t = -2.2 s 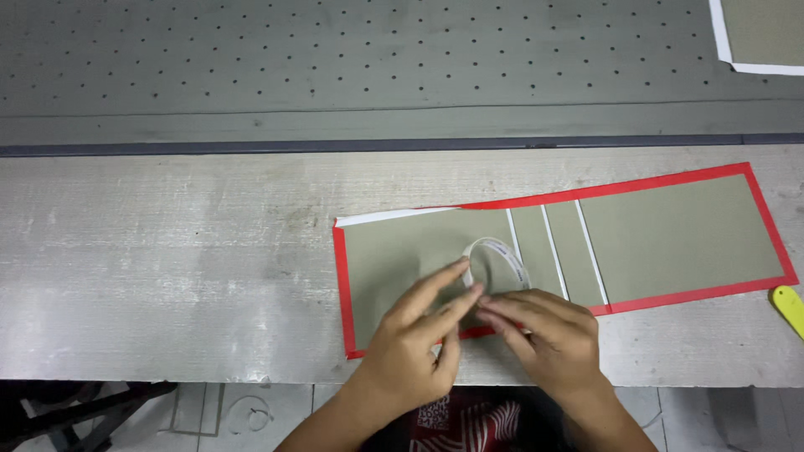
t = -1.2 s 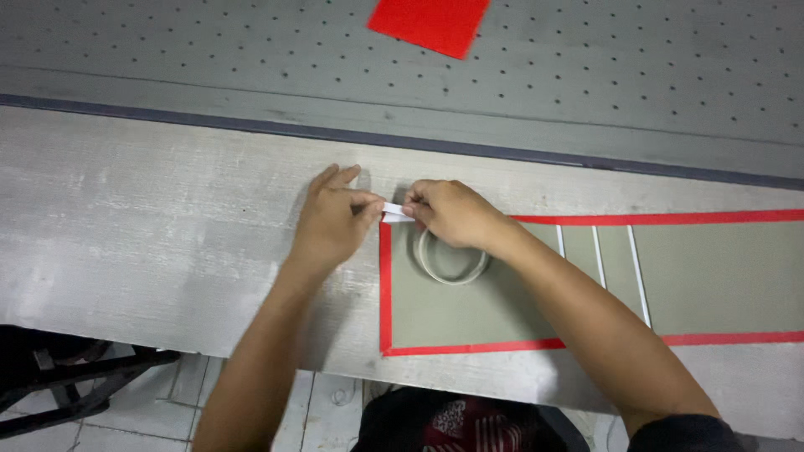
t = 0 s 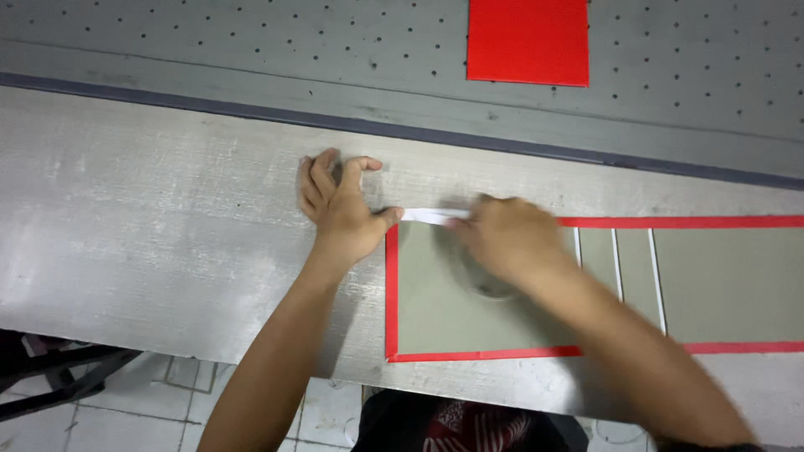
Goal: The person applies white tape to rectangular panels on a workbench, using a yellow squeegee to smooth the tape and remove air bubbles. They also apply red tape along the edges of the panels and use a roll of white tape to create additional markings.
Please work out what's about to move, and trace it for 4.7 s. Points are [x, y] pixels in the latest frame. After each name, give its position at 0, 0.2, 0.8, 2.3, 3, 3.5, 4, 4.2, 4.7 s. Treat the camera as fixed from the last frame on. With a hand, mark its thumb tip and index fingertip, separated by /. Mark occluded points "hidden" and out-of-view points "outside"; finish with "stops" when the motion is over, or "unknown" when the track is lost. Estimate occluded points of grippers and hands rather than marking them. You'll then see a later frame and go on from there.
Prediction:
roll of white tape: [494, 266] [603, 286] [608, 294] [595, 281] [590, 281] stops
left hand: [402, 216]/[375, 170] [402, 213]/[379, 176] [400, 213]/[401, 178] [471, 221]/[486, 193] [470, 209]/[481, 194] [458, 215]/[476, 186] [456, 214]/[473, 194] stops
right hand: [461, 220]/[481, 226] [553, 239]/[574, 258] [572, 249]/[577, 242] [568, 233]/[573, 224] [564, 231]/[577, 230] [564, 230]/[578, 230] [552, 227]/[578, 236] stops

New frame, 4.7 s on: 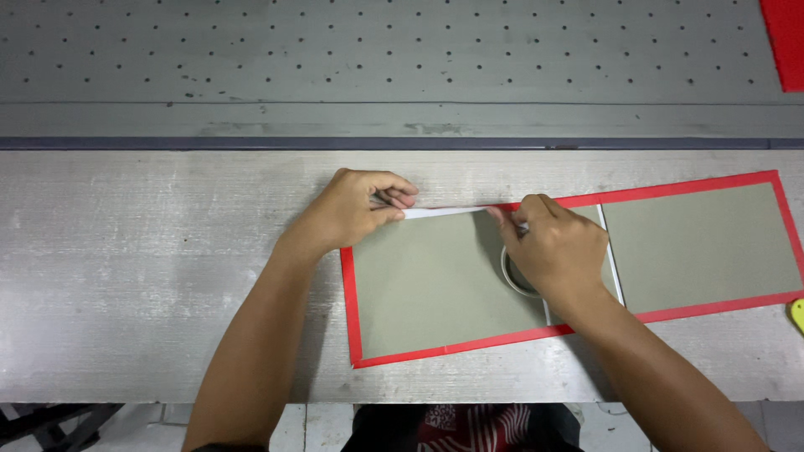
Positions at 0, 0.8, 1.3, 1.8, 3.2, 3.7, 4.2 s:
roll of white tape: [534, 265] [531, 271] [532, 268] [532, 275] [592, 358] [657, 338] hidden
left hand: [401, 216]/[414, 194] [414, 216]/[429, 201] [464, 210]/[466, 206] [471, 202]/[475, 204] [562, 355]/[570, 326] [508, 301]/[506, 263] [338, 225]/[318, 201]
right hand: [501, 215]/[523, 224] [499, 221]/[521, 226] [498, 222]/[519, 225] [506, 233]/[514, 230] [576, 359]/[572, 345] [682, 336]/[688, 316] [790, 289]/[799, 274]

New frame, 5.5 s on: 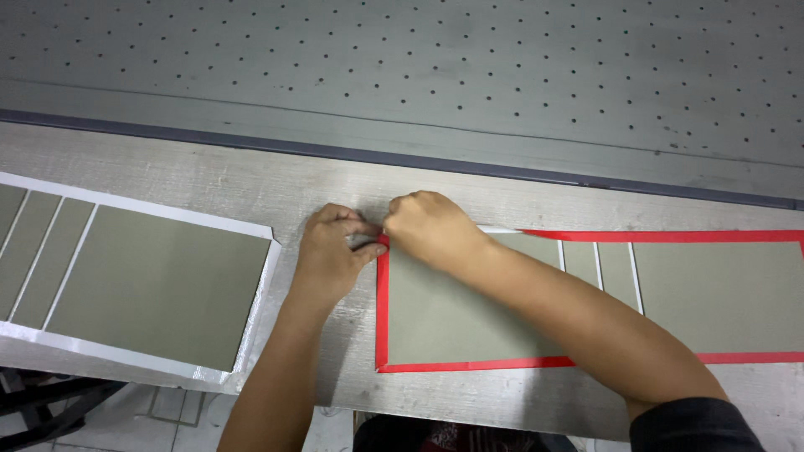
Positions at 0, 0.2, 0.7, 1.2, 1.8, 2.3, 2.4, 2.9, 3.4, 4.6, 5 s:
right hand: [400, 222]/[403, 232] [402, 221]/[404, 232] [397, 225]/[401, 234] [397, 224]/[400, 231] [398, 223]/[396, 226] [394, 232]/[395, 228] [395, 226]/[396, 226] [396, 222]/[395, 225] [399, 239]/[397, 224] [396, 236]/[396, 229] [396, 229]/[402, 223]

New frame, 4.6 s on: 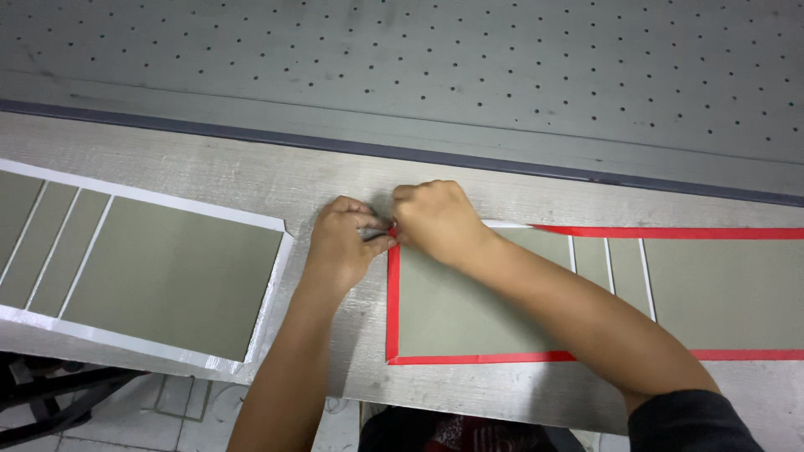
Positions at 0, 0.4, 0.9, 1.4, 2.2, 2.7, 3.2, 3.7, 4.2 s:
white tape backing strip: hidden hidden hidden hidden [437, 206] [515, 195] [617, 155] hidden hidden
left hand: [392, 244]/[386, 229] [392, 244]/[386, 228] [390, 244]/[388, 227] [393, 243]/[385, 229] [390, 242]/[387, 228] [401, 242]/[411, 200] [457, 249]/[472, 217] [452, 256]/[473, 225] [448, 250]/[471, 228]
right hand: [406, 231]/[407, 224] [406, 224]/[412, 218] [408, 224]/[407, 219] [409, 231]/[411, 225] [441, 195]/[445, 190] outside/[772, 242] [619, 206]/[610, 195] [562, 260]/[558, 239] [540, 232]/[537, 237]

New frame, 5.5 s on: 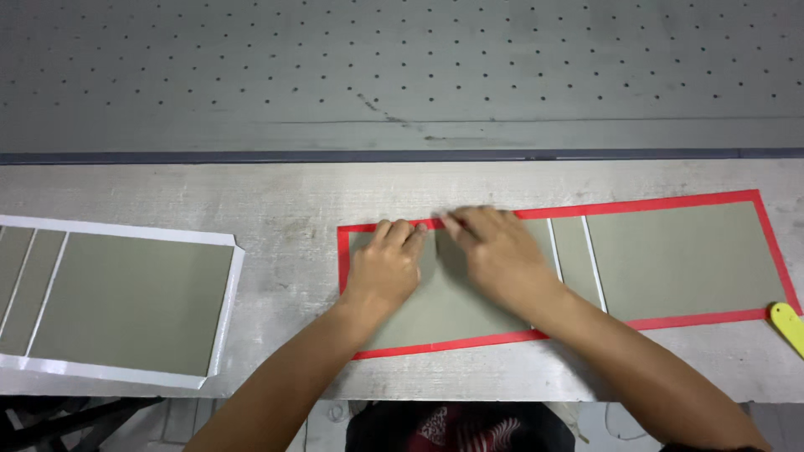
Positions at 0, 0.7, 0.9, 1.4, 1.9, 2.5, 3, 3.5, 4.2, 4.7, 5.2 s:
grey panel with red edges: [560, 270] [560, 270] [560, 270] [560, 270] [560, 270] [560, 270] [560, 270] [560, 270] [575, 274] [601, 255] outside
yellow squeegee: [789, 326] [789, 326] [792, 338] [803, 327] [436, 282] [390, 280] [556, 240] [592, 200] outside hidden hidden
left hand: [410, 243]/[420, 235] [352, 263]/[367, 229] [352, 265]/[364, 241] [356, 264]/[369, 236] [357, 272]/[367, 247] [368, 271]/[370, 227] [380, 264]/[390, 231] [490, 285]/[463, 214] [507, 259]/[490, 222] [513, 206]/[548, 183] [488, 223]/[476, 160]
right hand: [469, 245]/[453, 236] [686, 281]/[641, 246] [754, 337]/[765, 311] [755, 337]/[748, 327] [462, 284]/[438, 285] [419, 282]/[389, 290] [560, 247]/[524, 239] [578, 209]/[603, 225] outside/[800, 217] outside outside

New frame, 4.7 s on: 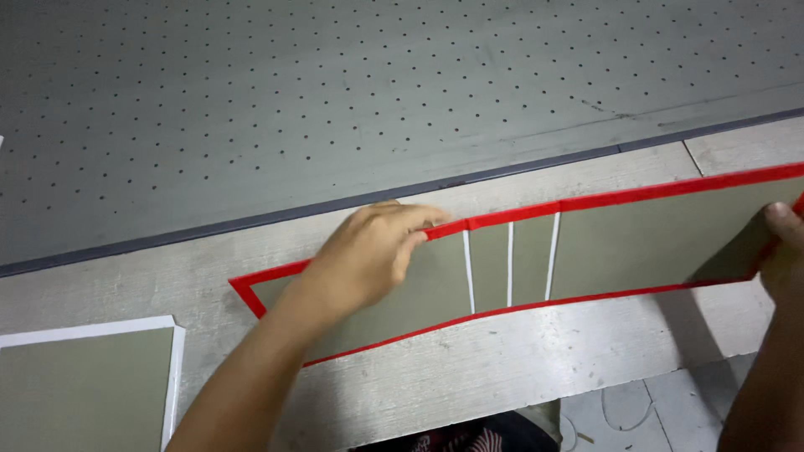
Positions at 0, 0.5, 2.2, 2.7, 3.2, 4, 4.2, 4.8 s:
grey panel with red edges: [511, 264] outside outside stops
yellow squeegee: hidden hidden hidden hidden outside [627, 267] stops
left hand: [415, 237]/[442, 210] [413, 252]/[388, 198] [430, 261]/[396, 207] [432, 257]/[398, 204] [426, 258]/[396, 206] [269, 141]/[240, 133] [285, 138]/[259, 137] [312, 137]/[283, 144]
right hand: [766, 207]/[771, 183] outside unknown

